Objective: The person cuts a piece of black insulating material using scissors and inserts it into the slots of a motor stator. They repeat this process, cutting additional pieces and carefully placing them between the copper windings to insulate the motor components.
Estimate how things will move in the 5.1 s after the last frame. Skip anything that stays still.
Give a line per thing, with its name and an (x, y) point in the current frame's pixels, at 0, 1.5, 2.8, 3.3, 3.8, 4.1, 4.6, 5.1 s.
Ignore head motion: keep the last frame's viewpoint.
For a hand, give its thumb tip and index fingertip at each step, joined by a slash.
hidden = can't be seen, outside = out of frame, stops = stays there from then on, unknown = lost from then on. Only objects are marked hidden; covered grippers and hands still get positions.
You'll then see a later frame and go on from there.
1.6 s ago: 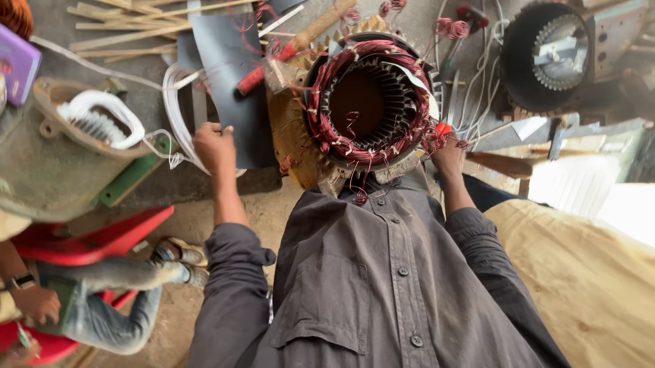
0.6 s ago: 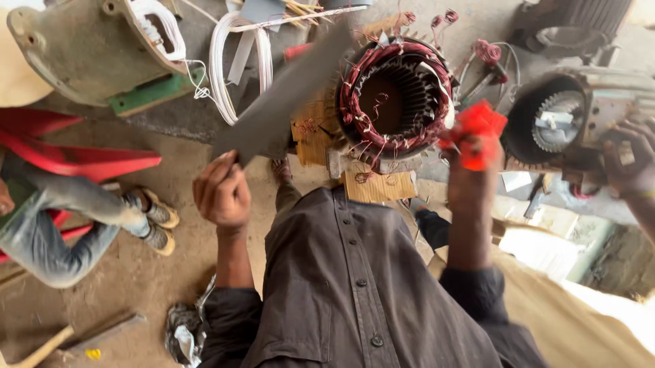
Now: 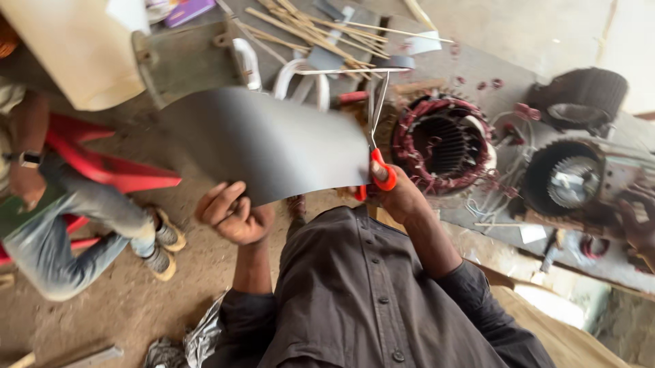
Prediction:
large black insulating sheet: (268, 143) (243, 172) (200, 105) (268, 207) (233, 166) (205, 135) (189, 118) (194, 115)
orange-handled scissors: (375, 148) (393, 118) (385, 148) (386, 113) (386, 110) (398, 132) (347, 172) (352, 168)
left hand: (244, 195)/(242, 208) (315, 186)/(315, 158) (306, 108)/(297, 98) (306, 165)/(307, 159) (318, 200)/(326, 157) (316, 141)/(305, 123) (311, 108)/(306, 103) (317, 109)/(311, 104)
right hand: (376, 163)/(360, 170) (362, 146)/(380, 131) (385, 167)/(363, 168) (399, 129)/(364, 139) (356, 140)/(364, 128) (374, 161)/(373, 152) (344, 205)/(342, 197) (348, 199)/(347, 190)

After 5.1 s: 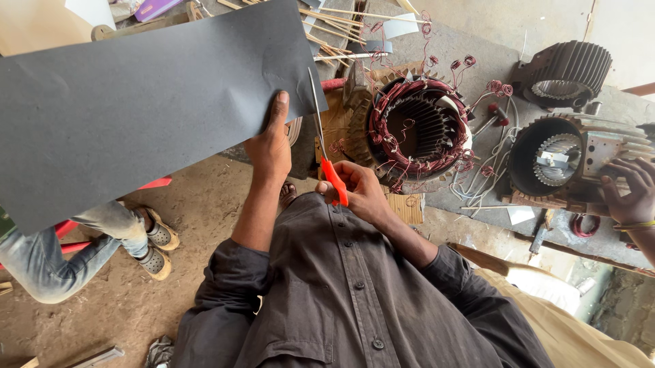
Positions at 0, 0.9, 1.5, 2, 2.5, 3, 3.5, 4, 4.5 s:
large black insulating sheet: (154, 107) (155, 116) (160, 118) (171, 125) (162, 120) (200, 100) (151, 103) (155, 104) (163, 108)
orange-handled scissors: (324, 155) (333, 145) (338, 139) (346, 132) (345, 135) (391, 111) (354, 156) (317, 160) (319, 157)
left hand: (283, 96)/(278, 91) (298, 105)/(295, 103) (305, 115)/(303, 113) (312, 124)/(307, 121) (295, 114)/(293, 117) (325, 131)/(322, 125) (274, 106)/(262, 92) (283, 103)/(271, 97) (291, 106)/(282, 100)
right hand: (321, 187)/(322, 178) (326, 178)/(330, 173) (328, 173)/(334, 169) (331, 164)/(336, 161) (332, 167)/(334, 163) (351, 150)/(358, 139) (337, 184)/(337, 176) (312, 194)/(316, 184) (313, 191)/(317, 185)

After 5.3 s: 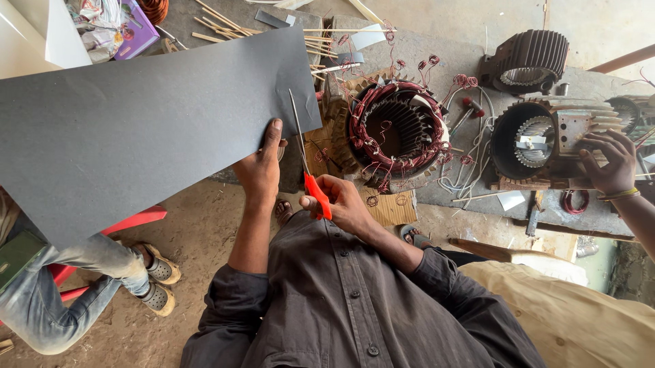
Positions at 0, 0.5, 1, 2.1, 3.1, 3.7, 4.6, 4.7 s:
large black insulating sheet: (154, 131) (157, 127) (165, 124) (174, 129) (228, 130) (265, 151) (289, 188) (278, 176)
orange-handled scissors: (306, 169) (306, 167) (311, 162) (310, 149) (377, 169) (467, 185) (528, 170) (520, 166)
narrow black insulating strip: hidden hidden hidden (313, 105) hidden hidden (316, 123) (316, 123)
left hand: (275, 123)/(271, 123) (276, 121)/(271, 120) (283, 124)/(279, 126) (291, 142)/(284, 142) (290, 164)/(286, 169) (275, 192)/(274, 197) (263, 214)/(266, 205) (259, 217)/(263, 206)
right hand: (304, 199)/(308, 196) (304, 197)/(309, 197) (306, 189)/(311, 190) (303, 173)/(309, 178) (363, 183)/(370, 166) (456, 181)/(464, 188) (503, 176)/(490, 173) (499, 182)/(482, 172)

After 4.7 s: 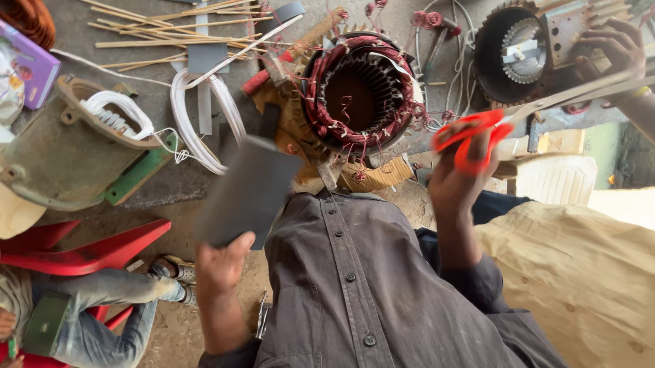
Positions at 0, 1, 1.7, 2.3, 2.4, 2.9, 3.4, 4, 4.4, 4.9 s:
large black insulating sheet: (249, 192) (88, 204) (105, 191) (115, 186) (116, 183) (119, 175) (118, 178) (142, 178) (155, 169) (178, 122)
orange-handled scissors: (507, 119) (283, 210) (253, 210) (254, 217) (253, 215) (256, 209) (252, 208) (247, 182) (236, 161) (415, 100)
narrow black insulating strip: hidden hidden hidden hidden hidden hidden hidden (268, 90) (269, 102) (265, 118)
left hand: (244, 243)/(244, 229) (226, 134)/(229, 134) (238, 134)/(239, 137) (238, 136)/(236, 134) (238, 136)/(236, 134) (241, 131)/(240, 132) (250, 134)/(249, 138) (268, 148)/(272, 163) (264, 153)/(269, 162) (258, 133)/(257, 139)
right hand: (485, 146)/(465, 132) (313, 213)/(311, 199) (288, 202)/(295, 197) (286, 206)/(294, 201) (286, 206)/(294, 201) (285, 203)/(297, 200) (282, 198)/(295, 196) (277, 178)/(284, 178) (264, 161)/(268, 168) (414, 105)/(417, 98)

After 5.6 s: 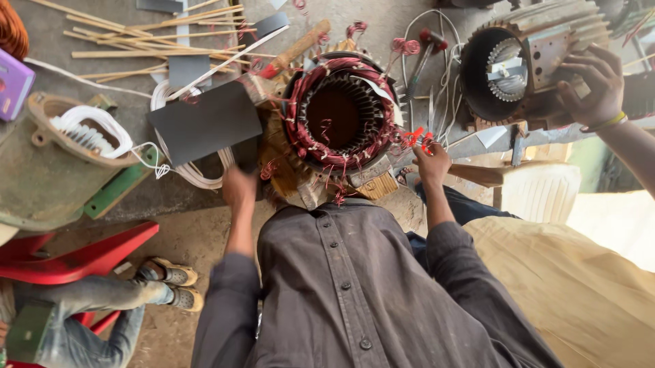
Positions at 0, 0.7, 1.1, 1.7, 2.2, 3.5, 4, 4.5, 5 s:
orange-handled scissors: (426, 128) (445, 125) stops
narrow black insulating strip: (246, 153) (383, 137) (367, 83) (370, 77) (382, 82) (370, 93) (378, 89) stops
left hand: (258, 170)/(240, 170) (391, 173)/(378, 133) (361, 72)/(361, 50) (362, 72)/(363, 76) (368, 78)/(363, 79) (355, 81)/(355, 79) (360, 85)/(360, 85) (354, 81)/(355, 84) (356, 71)/(354, 75)
right hand: (414, 144)/(426, 139) (396, 147)/(398, 117) (380, 84)/(380, 84) (377, 85)/(380, 93) (380, 91)/(386, 99) (393, 104)/(383, 110) (387, 110)/(385, 111) (390, 109)/(382, 116) (384, 107)/(381, 115)

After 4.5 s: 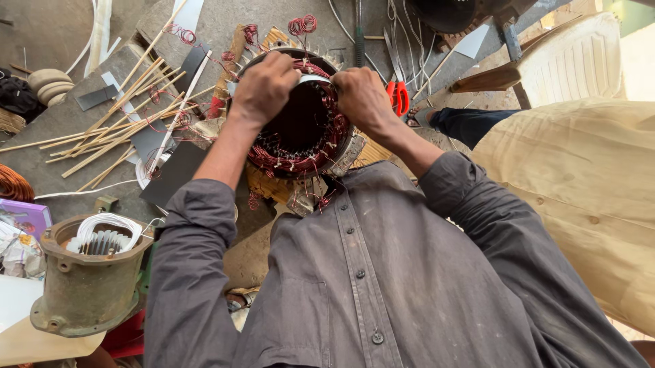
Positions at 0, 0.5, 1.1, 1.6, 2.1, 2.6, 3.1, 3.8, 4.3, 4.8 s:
narrow black insulating strip: (317, 70) (314, 69) (312, 66) (316, 67) (315, 76) (300, 56) (305, 63) (312, 73) (325, 71) (326, 72)
white insulating paper strip: (313, 79) (313, 79) (313, 79) (313, 79) (313, 79) (298, 78) (396, 31) (340, 46) stops
left hand: (290, 74)/(292, 76) (288, 62)/(289, 67) (291, 68)/(289, 72) (291, 62)/(294, 55) (295, 75)/(296, 74) (296, 68)/(294, 69) (300, 59)/(302, 65) (290, 71)/(287, 69) (301, 65)/(305, 63) (309, 67)/(309, 55)
right hand: (342, 81)/(338, 90) (335, 81)/(337, 90) (340, 72)/(339, 82) (341, 83)/(339, 75) (336, 99)/(341, 89) (312, 72)/(323, 76) (409, 27)/(429, 38) (338, 84)/(342, 81) (349, 82)/(341, 83) (352, 89)/(348, 91)

